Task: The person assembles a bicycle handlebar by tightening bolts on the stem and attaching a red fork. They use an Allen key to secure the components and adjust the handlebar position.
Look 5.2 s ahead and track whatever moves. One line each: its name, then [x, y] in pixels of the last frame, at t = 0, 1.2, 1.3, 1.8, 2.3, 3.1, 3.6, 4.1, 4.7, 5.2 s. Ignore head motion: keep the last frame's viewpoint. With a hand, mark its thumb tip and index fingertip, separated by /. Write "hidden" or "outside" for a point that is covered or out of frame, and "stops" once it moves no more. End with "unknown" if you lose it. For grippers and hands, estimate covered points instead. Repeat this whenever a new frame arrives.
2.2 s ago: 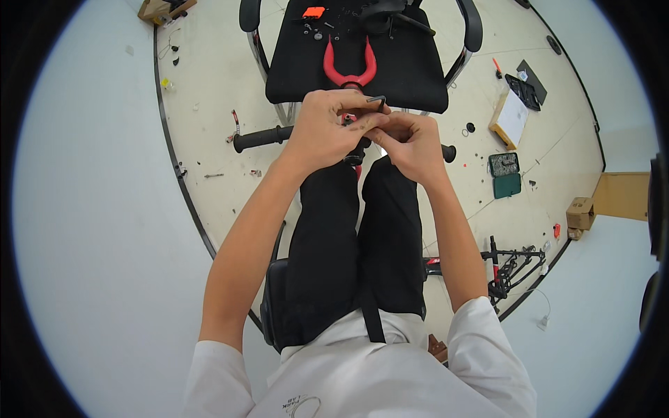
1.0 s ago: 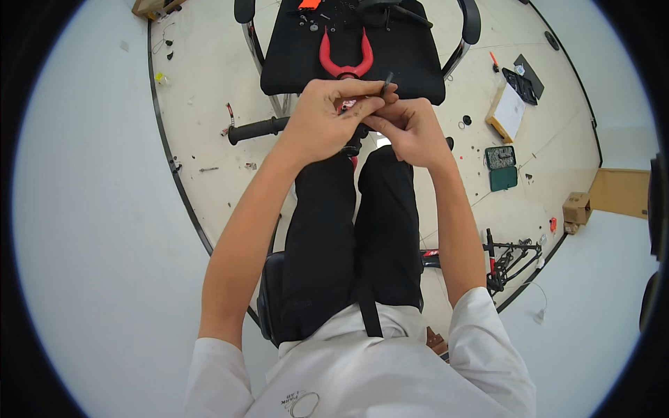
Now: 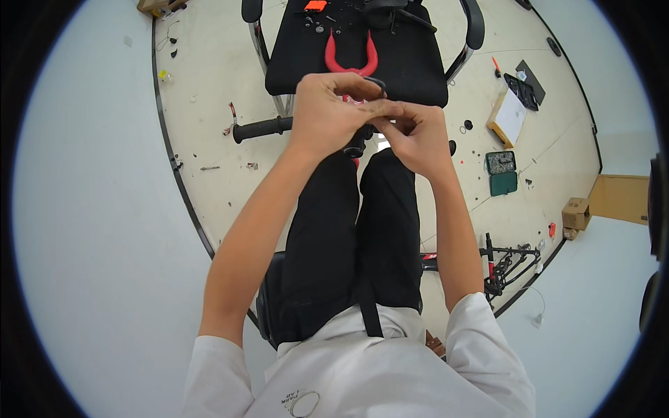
black Allen key: [383, 92] [359, 96] [360, 95] [354, 91] [360, 98] [361, 95] [354, 95] [364, 94] [354, 85] [384, 65]
left hand: [385, 104]/[376, 94] [356, 104]/[357, 93] [358, 105]/[360, 94] [355, 97]/[353, 88] [352, 105]/[361, 94] [357, 103]/[356, 92] [356, 102]/[366, 85] [360, 102]/[364, 90] [358, 96]/[356, 74] [384, 80]/[383, 69]
right hand: [374, 118]/[370, 110] [350, 118]/[349, 115] [351, 119]/[350, 115] [348, 120]/[349, 116] [353, 123]/[345, 118] [350, 124]/[349, 116] [348, 123]/[343, 115] [350, 119]/[347, 116] [351, 116]/[349, 109] [373, 106]/[364, 99]

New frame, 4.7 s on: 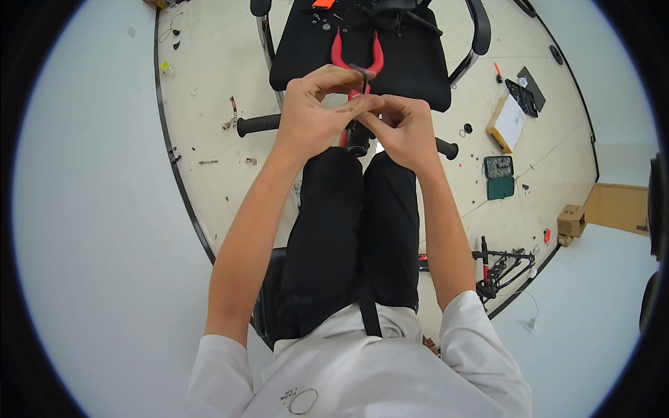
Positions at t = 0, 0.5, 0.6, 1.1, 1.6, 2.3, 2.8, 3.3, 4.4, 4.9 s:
black Allen key: [364, 86] [394, 68] [405, 74] [397, 90] [390, 93] [400, 96] [401, 72] [394, 72] [392, 74] [393, 65]
left hand: [367, 97]/[366, 75] [394, 84]/[393, 72] [401, 87]/[401, 77] [398, 100]/[400, 89] [387, 100]/[389, 88] [393, 104]/[391, 94] [397, 81]/[399, 69] [391, 79]/[392, 69] [395, 85]/[395, 76] [392, 80]/[383, 68]
right hand: [358, 116]/[356, 110] [380, 108]/[372, 100] [388, 112]/[381, 104] [385, 121]/[380, 114] [383, 121]/[377, 110] [380, 121]/[372, 114] [385, 107]/[376, 100] [378, 97]/[376, 93] [382, 101]/[374, 92] [371, 93]/[368, 86]

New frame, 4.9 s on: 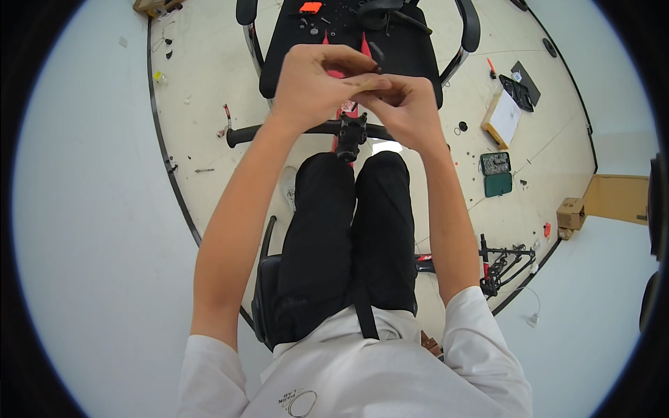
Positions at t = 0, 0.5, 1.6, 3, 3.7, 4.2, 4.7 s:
black Allen key: [378, 67] [356, 67] [358, 77] [414, 144] [369, 194] [366, 190] hidden
left hand: [378, 83]/[368, 70] [357, 81]/[351, 72] [357, 87]/[354, 75] [318, 222]/[323, 219] [344, 227]/[348, 225] [356, 232]/[359, 231] [359, 240]/[360, 236]
right hand: [357, 97]/[355, 90] [343, 98]/[341, 89] [351, 103]/[346, 96] [415, 154]/[396, 155] [375, 202]/[366, 215] [369, 192]/[361, 208] [383, 169]/[373, 188]

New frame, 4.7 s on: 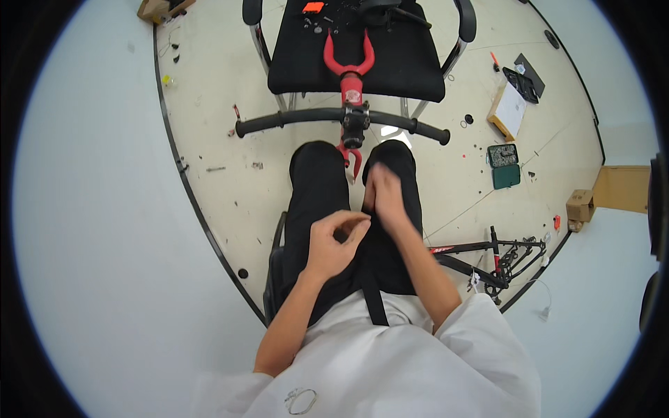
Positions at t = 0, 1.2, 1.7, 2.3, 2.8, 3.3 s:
black Allen key: hidden hidden hidden [351, 189] [386, 93] [369, 51]
left hand: [363, 224]/[363, 220] [332, 211]/[335, 208] [335, 213]/[339, 211] [340, 198]/[343, 193] [376, 112]/[372, 96] [366, 67]/[365, 57]
right hand: [382, 155]/[374, 175] [403, 150]/[390, 169] [403, 152]/[393, 174] [367, 200]/[363, 218] [371, 126]/[368, 117] [366, 86]/[363, 80]

